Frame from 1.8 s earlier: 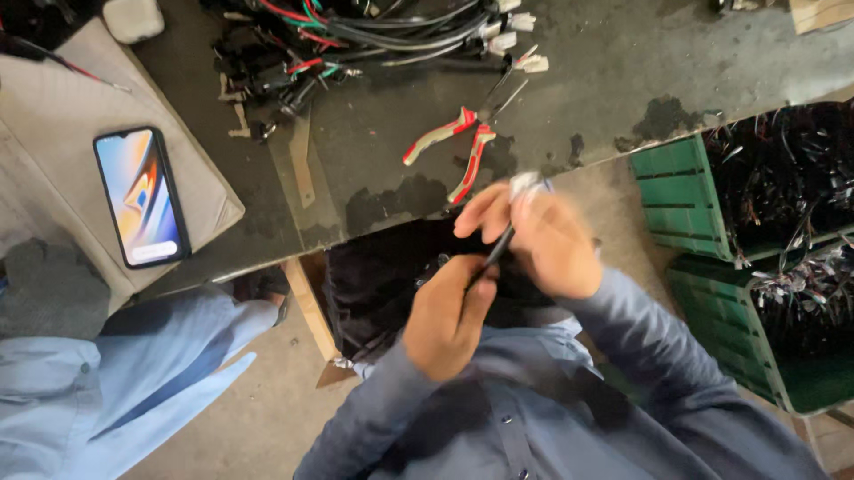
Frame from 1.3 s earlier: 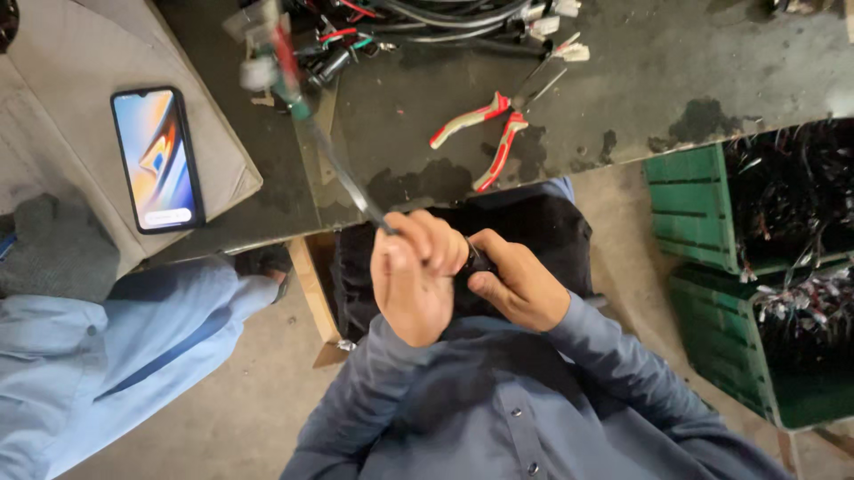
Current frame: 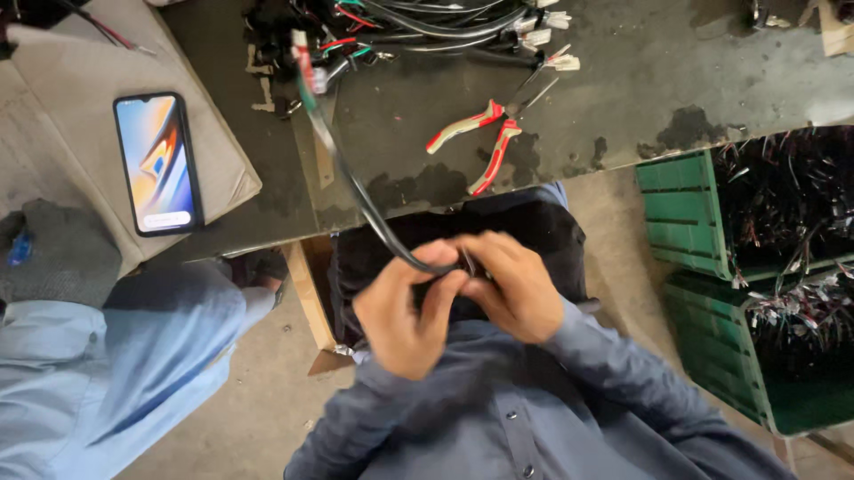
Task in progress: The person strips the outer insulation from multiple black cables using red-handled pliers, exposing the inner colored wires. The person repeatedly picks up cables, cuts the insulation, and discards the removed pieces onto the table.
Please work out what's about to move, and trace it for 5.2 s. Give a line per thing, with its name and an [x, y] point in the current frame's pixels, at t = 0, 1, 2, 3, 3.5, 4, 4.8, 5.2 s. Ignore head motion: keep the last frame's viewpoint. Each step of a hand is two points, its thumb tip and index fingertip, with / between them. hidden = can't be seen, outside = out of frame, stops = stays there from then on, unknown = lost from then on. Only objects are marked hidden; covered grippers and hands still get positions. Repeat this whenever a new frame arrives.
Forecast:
red-handled pliers: [502, 121] [502, 121] [472, 242] [464, 240] [440, 112] [420, 70] stops
black cable with switch: [367, 209] [541, 99] [440, 152] [436, 175] hidden hidden hidden hidden
black cable with switch: hidden hidden hidden hidden hidden hidden [246, 96] [271, 248]
left hand: [471, 271]/[445, 234] [522, 159]/[480, 93] [470, 257]/[456, 247] [472, 251]/[460, 229] [438, 140]/[421, 76] outside [211, 51]/[196, 42] [277, 257]/[281, 235]
right hand: [463, 287]/[458, 246] [546, 219]/[559, 180] [500, 232]/[492, 206] [497, 233]/[506, 210] [649, 169]/[758, 132] [481, 245]/[492, 198] [386, 189]/[404, 160] unknown

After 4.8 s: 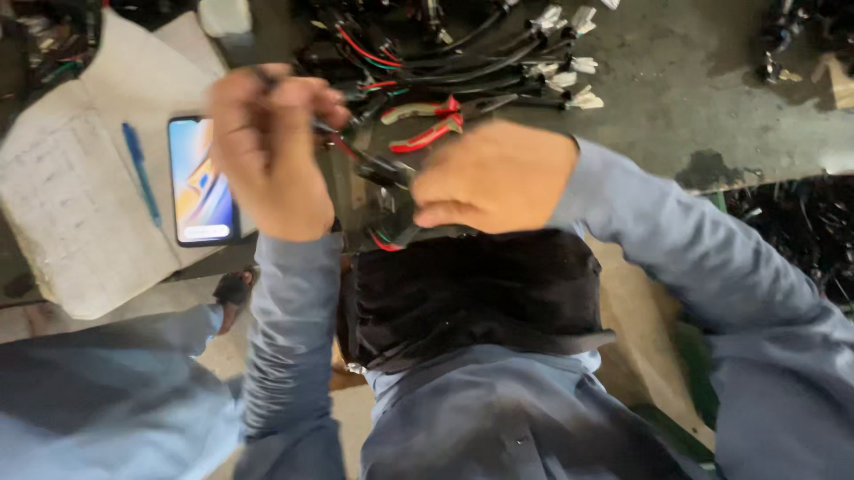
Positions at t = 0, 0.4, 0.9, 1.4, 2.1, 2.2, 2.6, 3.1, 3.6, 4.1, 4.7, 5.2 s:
red-handled pliers: [447, 116] [447, 116] [447, 116] [447, 116] [447, 116] [447, 116] [447, 116] [447, 116] [447, 116] [474, 134] [473, 268] [472, 282]
black cable with switch: [320, 129] [330, 255] [486, 256] [532, 230] [370, 230] [385, 232] [407, 228] [437, 209] [463, 241] [583, 151] [568, 162] [560, 173]
left hand: [300, 93]/[288, 86] [335, 262]/[338, 246] [480, 273]/[485, 278] [490, 276]/[497, 276] [400, 254]/[429, 265] [398, 256]/[428, 265] [416, 249]/[445, 261] [435, 232]/[464, 253] [453, 256]/[482, 275] [477, 169]/[463, 109] [447, 271]/[448, 260] [448, 275]/[442, 276]

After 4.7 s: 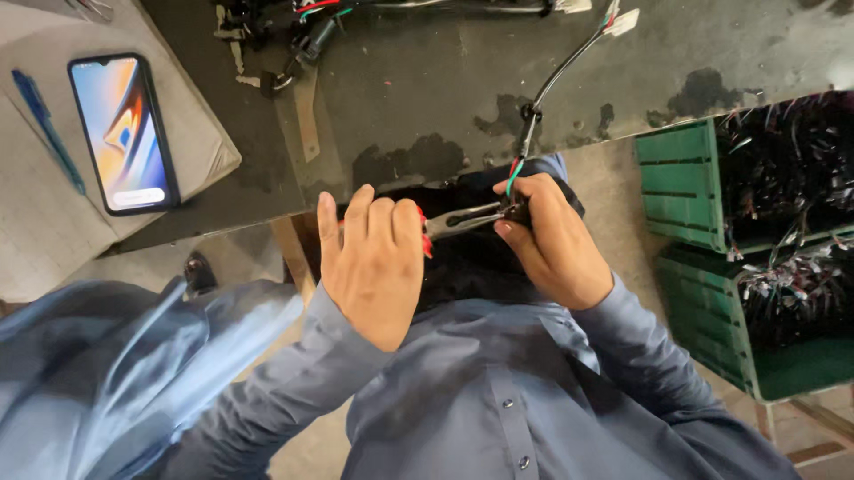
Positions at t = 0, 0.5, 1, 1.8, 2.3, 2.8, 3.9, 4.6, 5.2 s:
red-handled pliers: [434, 229] [435, 244] [435, 247] [358, 151] [318, 103] [318, 103] [318, 103] [318, 103] [332, 174]
black cable with switch: [543, 93] [533, 108] [524, 116] [469, 98] [449, 133] [402, 162] [385, 160] [382, 187] [452, 86]
left hand: [405, 233]/[404, 221] [406, 237]/[400, 240] [403, 242]/[397, 247] [400, 172]/[358, 132] [405, 163]/[441, 154] [418, 217]/[459, 213] [472, 245]/[453, 209] [466, 254]/[475, 235] [361, 177]/[342, 166]
right hand: [504, 226]/[504, 190] [498, 243]/[500, 204] [482, 254]/[495, 220] [498, 235]/[513, 198] [504, 276]/[473, 252] [487, 266]/[470, 245] [477, 255]/[463, 226] [483, 251]/[474, 249] [498, 209]/[497, 180]

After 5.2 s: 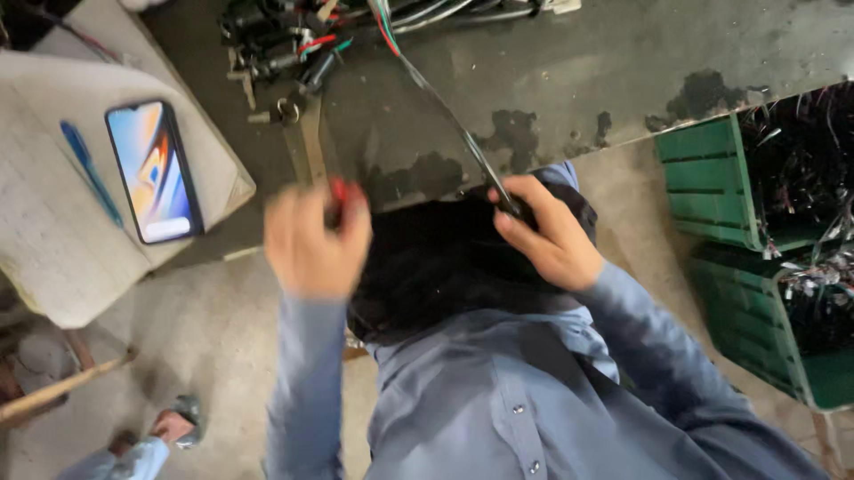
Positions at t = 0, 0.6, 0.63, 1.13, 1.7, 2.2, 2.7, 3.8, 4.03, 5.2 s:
red-handled pliers: [339, 200] [456, 251] [454, 258] [463, 257] [464, 263] [447, 236] [432, 70] stops
black cable with switch: [446, 113] [414, 180] [414, 174] [401, 185] [381, 270] hidden hidden hidden hidden hidden
black cable with switch: hidden hidden hidden hidden hidden hidden hidden [319, 220] [360, 177] [355, 198]
left hand: [368, 201]/[349, 192] [475, 268]/[467, 245] [472, 274]/[462, 250] [472, 267]/[456, 256] [483, 252]/[468, 239] [452, 244]/[442, 224] unknown
right hand: [497, 223]/[495, 196] [491, 253]/[479, 208] [489, 251]/[479, 211] [494, 236]/[491, 205] [515, 307]/[503, 278] [664, 160]/[655, 147] [540, 209]/[564, 175] [449, 278]/[449, 254] [458, 266]/[453, 237] [469, 270]/[475, 257]

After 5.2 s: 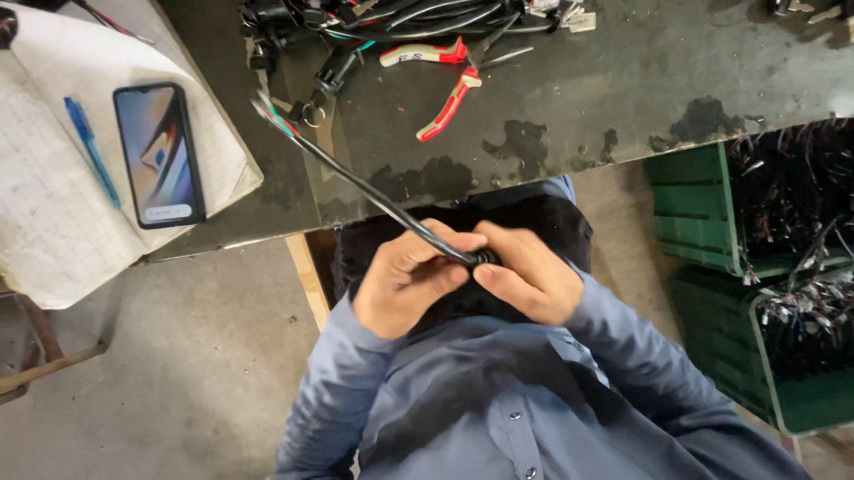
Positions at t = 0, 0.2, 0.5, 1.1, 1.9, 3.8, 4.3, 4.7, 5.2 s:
red-handled pliers: [462, 67] [462, 67] [461, 68] [428, 206] [469, 251] [457, 63] stops
black cable with switch: [367, 189] [393, 221] [503, 98] [472, 97] [422, 159] hidden hidden hidden hidden
black cable with switch: hidden hidden hidden hidden hidden hidden [537, 248] [514, 253] [511, 230]
left hand: [468, 272]/[477, 249] [498, 266]/[499, 250] [486, 126]/[441, 52] [438, 227]/[430, 205] [472, 264]/[455, 254] outside [500, 278]/[506, 277] [502, 268]/[501, 260] [489, 266]/[498, 264]
right hand: [478, 270]/[483, 257] [498, 273]/[481, 257] [517, 224]/[526, 188] [518, 231]/[517, 199] [495, 241]/[493, 211] [492, 233]/[503, 196] [646, 148]/[587, 167] [581, 171]/[553, 208] [597, 147]/[551, 181]

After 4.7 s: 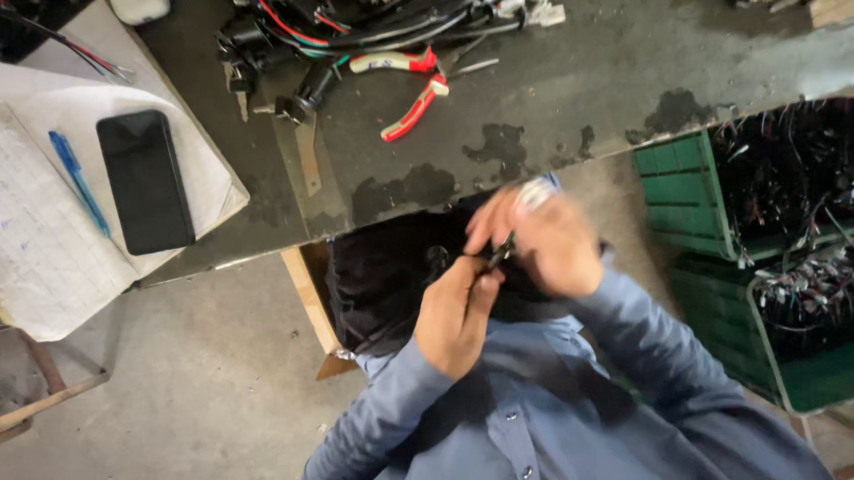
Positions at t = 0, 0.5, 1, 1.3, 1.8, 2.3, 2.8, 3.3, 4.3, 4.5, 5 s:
red-handled pliers: [430, 75] [430, 75] [430, 75] [430, 75] [430, 75] [430, 75] [430, 75] [430, 75] [444, 274] [468, 254] [464, 255]
black cable with switch: [496, 257] [492, 235] [312, 242] [339, 215] [355, 193] [375, 185] [417, 189] [375, 219] [439, 151] [418, 191] [409, 192]
left hand: [485, 272]/[485, 265] [473, 271]/[483, 269] [350, 264]/[391, 272] [339, 241]/[378, 236] [398, 234]/[416, 213] [442, 265]/[427, 238] [466, 274]/[448, 235] [459, 275]/[467, 257] [468, 282]/[457, 268] [484, 265]/[475, 248] [474, 261]/[467, 242]
right hand: [554, 174]/[531, 211] [564, 150]/[526, 185] [449, 281]/[449, 257] [456, 271]/[453, 249] [459, 274]/[455, 249] [457, 275]/[452, 241] [463, 277]/[459, 247] [475, 276]/[476, 269] [505, 247]/[497, 207] [504, 265]/[488, 224] [486, 271]/[470, 219]

